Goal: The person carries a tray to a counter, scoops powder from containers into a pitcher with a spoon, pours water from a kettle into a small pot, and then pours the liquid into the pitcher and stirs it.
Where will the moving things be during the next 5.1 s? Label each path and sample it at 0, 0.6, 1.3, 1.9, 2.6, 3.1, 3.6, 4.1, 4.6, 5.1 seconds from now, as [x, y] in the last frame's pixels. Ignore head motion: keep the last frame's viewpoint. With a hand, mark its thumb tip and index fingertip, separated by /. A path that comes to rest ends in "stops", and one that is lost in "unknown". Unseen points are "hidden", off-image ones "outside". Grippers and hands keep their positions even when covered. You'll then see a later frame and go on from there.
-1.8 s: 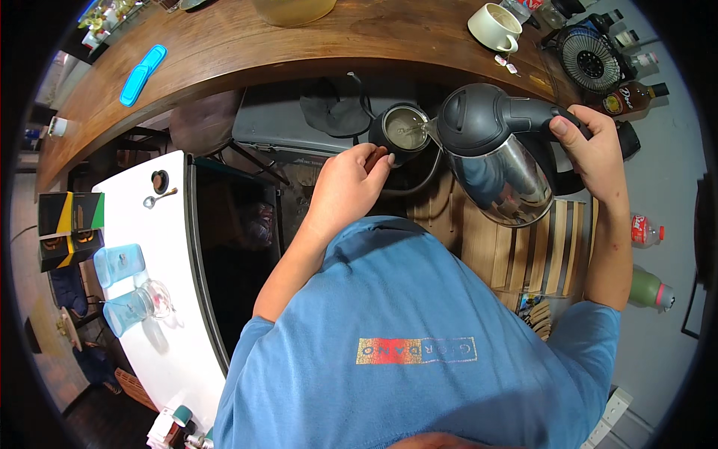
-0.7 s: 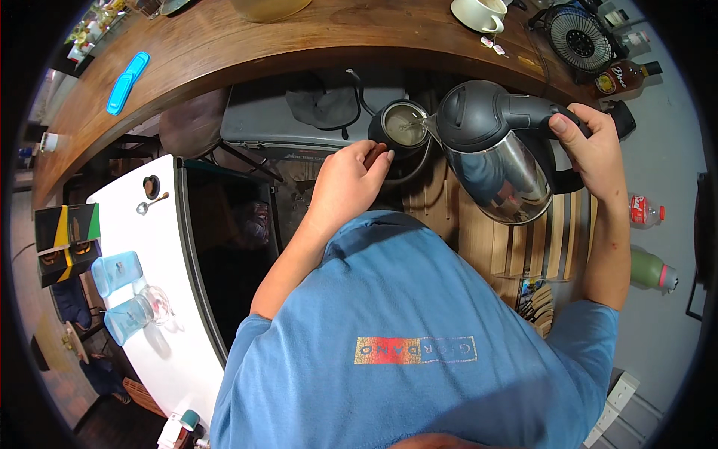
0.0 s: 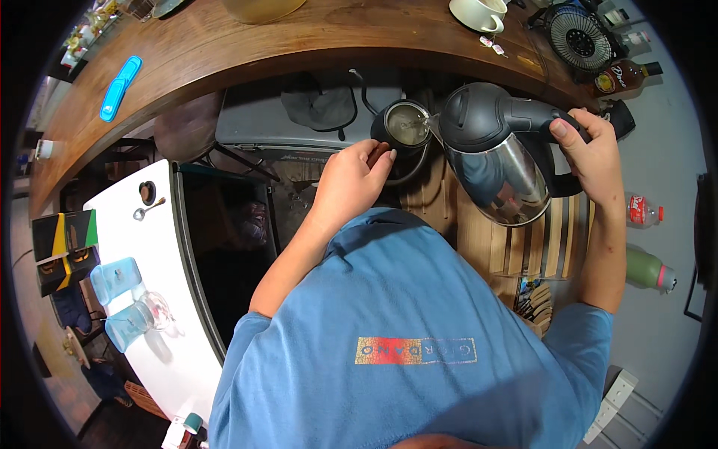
steel electric kettle with black top: [494, 150] [492, 150] [497, 151] [502, 157] [504, 160] [505, 162] [506, 157] [506, 153] stops
small black gooseneck pot: [403, 127] [404, 128] [411, 130] [417, 131] [421, 133] [422, 133] [423, 129] [422, 126] stops
right hand: [548, 120]/[552, 136] [544, 125]/[549, 136] [548, 129]/[553, 141] [553, 138]/[556, 147] unknown

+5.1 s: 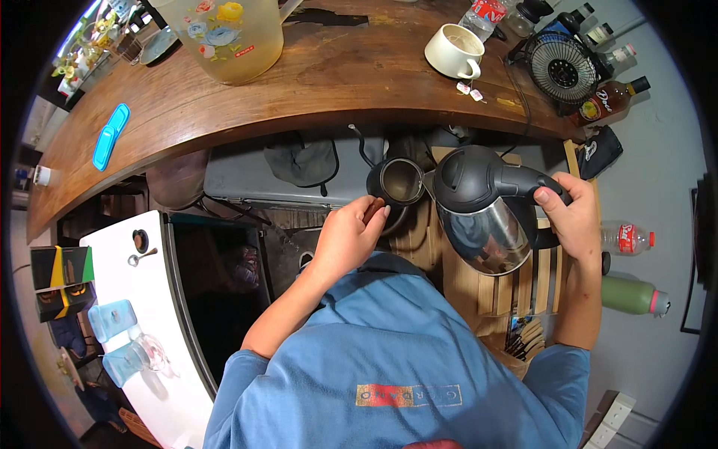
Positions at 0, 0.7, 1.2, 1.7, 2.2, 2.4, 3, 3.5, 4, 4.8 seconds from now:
steel electric kettle with black top: [480, 208] [484, 213] [482, 218] [479, 223] [474, 222] [474, 222] [469, 226] [470, 222] [472, 222] [465, 215]
small black gooseneck pot: [397, 182] [403, 185] [403, 190] [401, 192] [395, 193] [392, 193] [391, 196] [392, 192] [393, 189] [389, 183]
right hand: [532, 187]/[541, 200] [537, 193]/[548, 206] [533, 208]/[546, 212] [528, 214]/[542, 216] [520, 212]/[533, 215] [517, 213]/[531, 215] [520, 214]/[536, 219] [518, 208]/[530, 213] [522, 204]/[533, 211] [519, 190]/[524, 195]

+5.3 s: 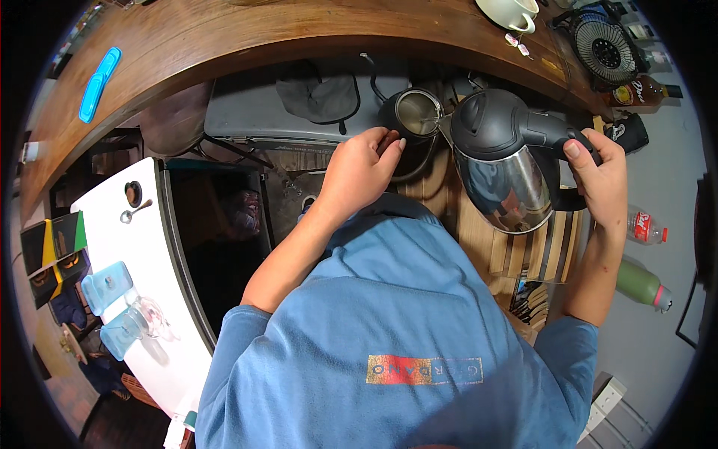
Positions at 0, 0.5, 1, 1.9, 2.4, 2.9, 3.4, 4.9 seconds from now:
steel electric kettle with black top: [500, 158] [483, 149] [468, 146] [476, 160] [491, 177] [517, 197] [532, 189] [503, 159]
small black gooseneck pot: [413, 116] [396, 110] [387, 110] [393, 119] [407, 132] [440, 146] [465, 144] [424, 124]
left hand: [402, 140]/[391, 137] [384, 133]/[373, 132] [373, 133]/[364, 132] [380, 144]/[370, 142] [397, 156]/[385, 152] [429, 169]/[417, 164] [452, 167]/[440, 163] [414, 150]/[406, 151]
right hand: [563, 141]/[561, 147] [551, 127]/[550, 138] [541, 122]/[542, 134] [549, 138]/[547, 145] [560, 158]/[556, 163] [573, 193]/[571, 205] [579, 219]/[565, 218] [524, 192]/[514, 193]

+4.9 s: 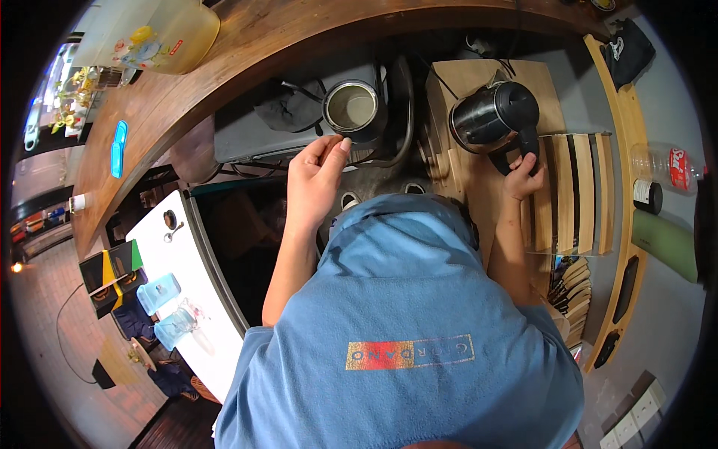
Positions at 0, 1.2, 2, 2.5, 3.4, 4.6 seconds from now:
steel electric kettle with black top: [494, 118] [441, 149] hidden hidden hidden hidden
small black gooseneck pot: [355, 110] [239, 261] [212, 316] [194, 284] [184, 260] [178, 260]
black pot lid with wooden knob: [169, 219] [169, 219] [169, 219] [178, 213] [165, 216] [175, 256]
left hand: [347, 138]/[349, 140] [261, 277]/[264, 272] [233, 320]/[236, 316] [215, 290]/[218, 286] [201, 264]/[208, 262] [213, 323]/[219, 323]
right hand: [530, 150]/[523, 153] [347, 128]/[350, 125] [182, 218]/[175, 209] [181, 199]/[168, 209] [168, 211]/[155, 211] [176, 250]/[161, 258]

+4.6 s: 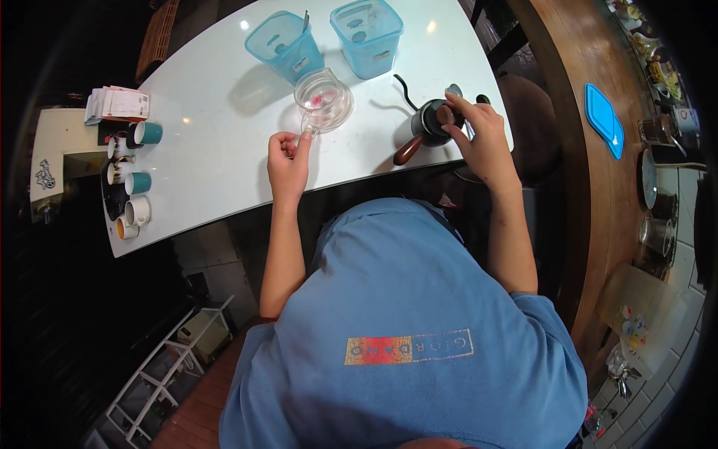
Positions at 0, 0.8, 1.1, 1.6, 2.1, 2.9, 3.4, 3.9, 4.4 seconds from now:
small black gooseneck pot: [434, 123] [434, 123] [434, 123] [439, 125] [437, 124] [459, 98] [442, 80] [416, 81] [415, 82]
black pot lid with wooden knob: [442, 118] [446, 117] [446, 117] [451, 123] [451, 124] [473, 96] [459, 76] [433, 77] [429, 76]
clear glass pitcher: [323, 100] [333, 111] [336, 114] [338, 115] [341, 116] [339, 114] [350, 124] stops
left hand: [304, 130]/[300, 133] [324, 134]/[325, 142] [338, 156]/[327, 141] [333, 150]/[330, 145] [328, 147]/[329, 143] [313, 139]/[317, 130] [315, 138]/[319, 129] stops
right hand: [450, 125]/[449, 93] [459, 150]/[458, 152] [433, 152]/[422, 151] [439, 155]/[420, 158] [435, 140]/[418, 142] [465, 128]/[453, 133] [463, 114]/[449, 119] [443, 120]/[428, 123] [440, 119]/[427, 120]

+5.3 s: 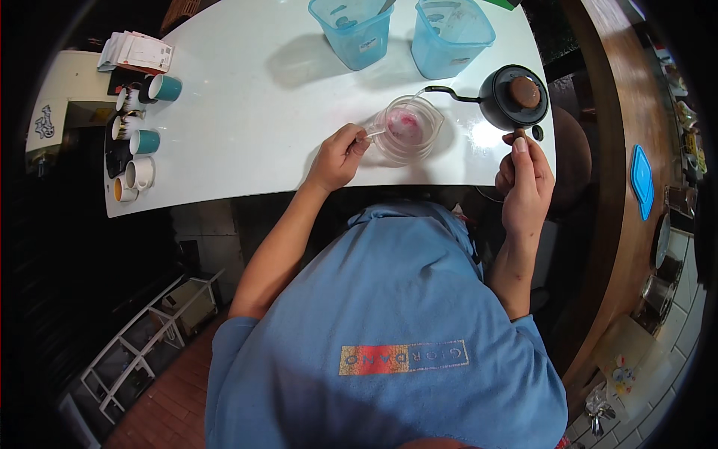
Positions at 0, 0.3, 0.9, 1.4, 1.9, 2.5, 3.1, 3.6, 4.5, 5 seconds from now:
small black gooseneck pot: [513, 99] [517, 108] [507, 103] [526, 105] [528, 127] [518, 114] [532, 117] [520, 109] [541, 114] [519, 123]
black pot lid with wooden knob: [522, 94] [527, 105] [517, 99] [536, 101] [540, 125] [530, 110] [544, 114] [530, 106] [555, 112] [535, 120]
right hand: [519, 139]/[503, 133] [523, 149]/[507, 146] [514, 147]/[499, 142] [531, 146]/[514, 141] [534, 171]/[518, 164] [527, 160]/[510, 154] [540, 164]/[521, 156] [527, 159]/[509, 152] [548, 158]/[531, 150] [536, 168]/[516, 161]

